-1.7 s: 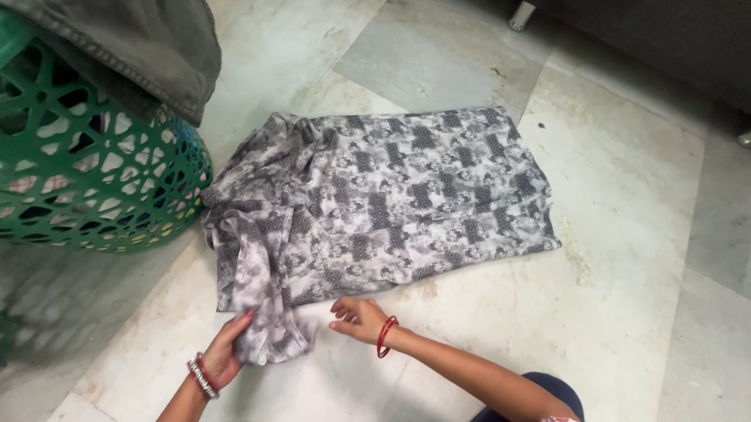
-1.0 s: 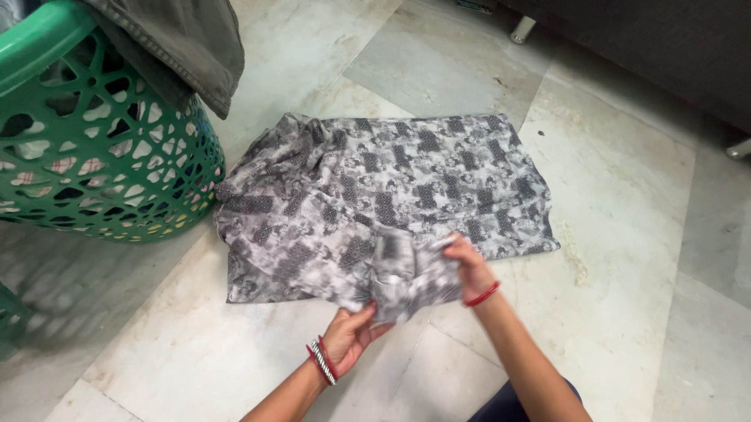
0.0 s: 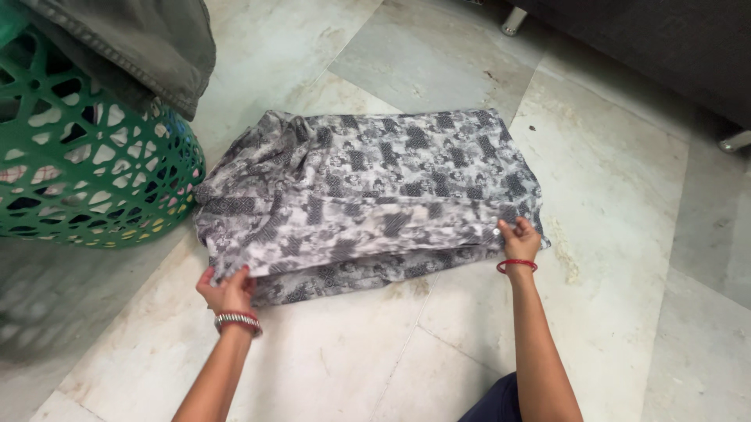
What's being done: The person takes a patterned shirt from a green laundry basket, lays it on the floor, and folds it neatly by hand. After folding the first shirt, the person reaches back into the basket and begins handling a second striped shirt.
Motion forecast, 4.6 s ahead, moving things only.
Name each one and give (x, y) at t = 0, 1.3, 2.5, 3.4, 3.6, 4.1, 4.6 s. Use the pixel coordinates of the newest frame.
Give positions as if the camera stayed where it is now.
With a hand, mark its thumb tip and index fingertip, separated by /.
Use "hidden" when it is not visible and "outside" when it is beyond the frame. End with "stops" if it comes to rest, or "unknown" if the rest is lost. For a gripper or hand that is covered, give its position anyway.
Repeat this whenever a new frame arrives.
grey and white patterned shirt: (373, 199) (369, 205) (376, 241) (360, 227) (360, 238) (359, 279) (351, 291)
left hand: (244, 270)/(215, 270) (243, 303)/(260, 282) (239, 227)/(228, 222) (221, 130)/(223, 127) (213, 150)/(220, 137) (197, 291)/(204, 294) (227, 361)/(224, 339)
right hand: (499, 221)/(508, 218) (463, 267)/(456, 256) (464, 167)/(463, 144) (492, 154)/(495, 147) (515, 164)/(517, 161) (553, 248)/(543, 236) (530, 287)/(518, 278)

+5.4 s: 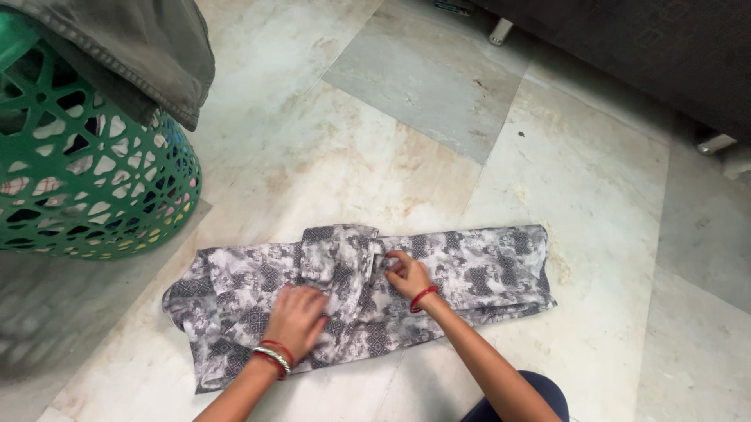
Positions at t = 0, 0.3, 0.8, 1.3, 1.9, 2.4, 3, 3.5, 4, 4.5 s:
grey and white patterned shirt: (358, 300) (358, 301) (357, 299) (350, 297) (351, 296) (351, 299) (345, 299) (344, 299) (337, 301) (308, 308)
left hand: (323, 320)/(327, 297) (300, 309)/(281, 277) (297, 311)/(279, 276) (277, 301)/(262, 296) (255, 272)/(239, 279) (259, 267)/(242, 265) (318, 307)/(304, 267) (341, 334)/(330, 287) (342, 332)/(330, 285) (333, 321)/(323, 286)
right hand: (389, 272)/(387, 254) (369, 264)/(364, 267) (486, 262)/(481, 247) (486, 261)/(497, 242) (505, 253)/(514, 254) (526, 259)/(539, 261) (517, 276)/(554, 270) (507, 267)/(531, 271) (450, 272)/(465, 243) (380, 318)/(374, 299)

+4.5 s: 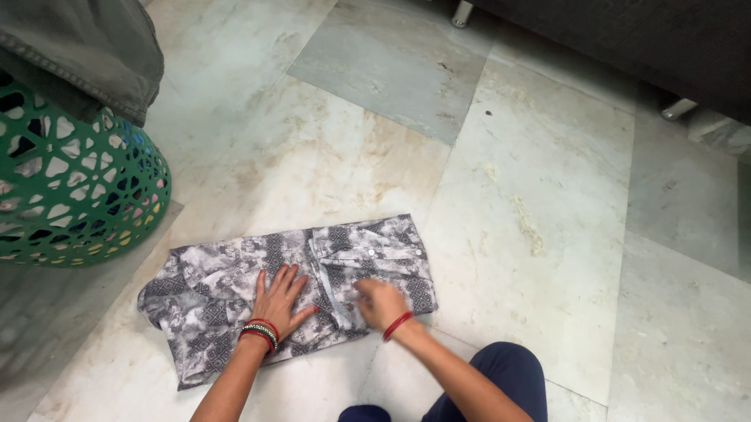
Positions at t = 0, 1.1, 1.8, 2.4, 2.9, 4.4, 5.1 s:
left hand: (317, 307)/(306, 274) (321, 269)/(320, 266) (321, 258)/(320, 259) (318, 260)/(317, 257) (318, 256)/(320, 247) (298, 255)/(316, 238) (340, 277)/(337, 262)
right hand: (361, 299)/(355, 282) (364, 280)/(362, 258) (349, 304)/(346, 277) (331, 302)/(334, 283) (335, 291)/(338, 287) (330, 314)/(331, 289) (331, 319)/(331, 302)

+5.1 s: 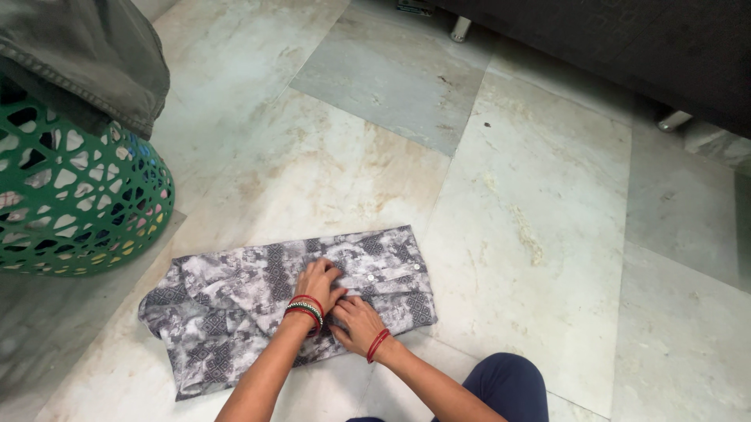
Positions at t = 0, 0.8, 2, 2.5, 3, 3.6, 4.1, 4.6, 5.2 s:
grey and white patterned shirt: (291, 305) (290, 305) (289, 308) (289, 308) (286, 309) (286, 307) (290, 308) (288, 307) (321, 291)
left hand: (342, 286)/(338, 271) (391, 323)/(384, 306) (422, 342)/(428, 332) (323, 258)/(313, 260) (313, 253)/(298, 248) (323, 267)/(304, 248) (342, 281)/(317, 267) (341, 279)/(336, 267) (337, 303)/(312, 266)
right hand: (333, 328)/(333, 311) (419, 260)/(419, 255) (404, 235)/(413, 234) (416, 246)/(417, 245) (377, 298)/(381, 273) (338, 329)/(340, 304) (414, 270)/(421, 270) (411, 282)/(426, 286) (430, 257)/(442, 261)

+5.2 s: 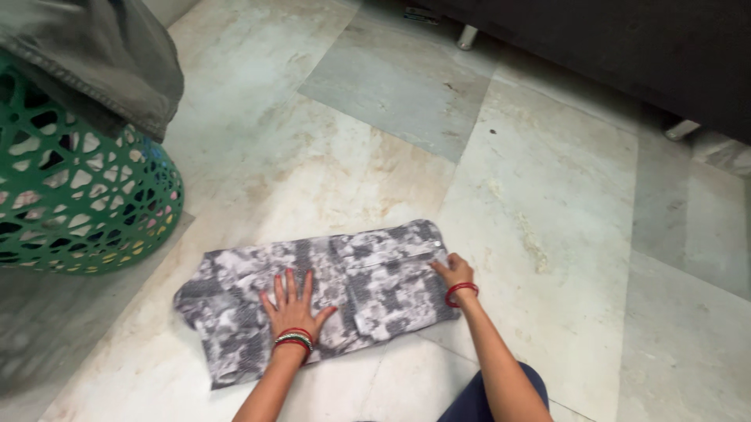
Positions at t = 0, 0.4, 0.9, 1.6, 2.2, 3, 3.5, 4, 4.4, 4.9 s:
grey and white patterned shirt: (322, 297) (320, 296) (337, 286) (343, 285) (304, 288) (267, 297) (270, 295) (269, 298) (269, 301) (274, 301)
left hand: (338, 309)/(314, 272) (234, 286)/(193, 279) (221, 302)/(193, 294) (385, 306)/(367, 264) (308, 234)/(342, 240) (218, 276)/(215, 274) (223, 301)/(193, 310) (221, 342)/(203, 351) (221, 377)/(213, 370) (223, 376)/(217, 361)
right hand: (431, 264)/(442, 268) (436, 267)/(453, 268) (449, 257)/(469, 253) (448, 281)/(450, 260) (365, 290)/(364, 259) (269, 311)/(281, 274) (287, 322)/(300, 280) (267, 267)/(268, 261) (221, 249)/(221, 242) (230, 238)/(231, 240)

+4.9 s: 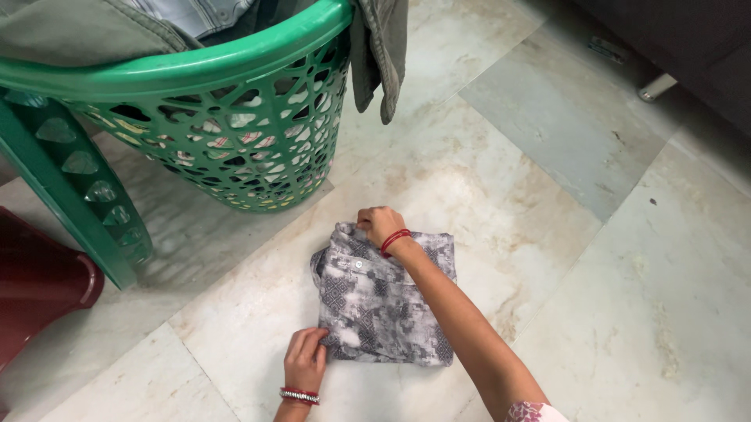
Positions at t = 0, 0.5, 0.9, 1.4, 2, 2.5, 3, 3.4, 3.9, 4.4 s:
left hand: (321, 345)/(321, 330) (317, 348)/(318, 338) (315, 354)/(316, 349) (318, 353)/(313, 343) (343, 355)/(349, 346) (370, 359)/(377, 351) (399, 355)/(404, 348) (384, 331)/(372, 300) (382, 345)/(356, 299) (364, 330)/(348, 301)
right hand: (363, 220)/(362, 222) (345, 221)/(347, 218) (351, 209)/(352, 210) (348, 214)/(356, 213) (379, 222)/(385, 220) (404, 227)/(408, 224) (420, 232)/(425, 228) (397, 235)/(394, 237) (353, 278)/(345, 252) (341, 284)/(337, 250)

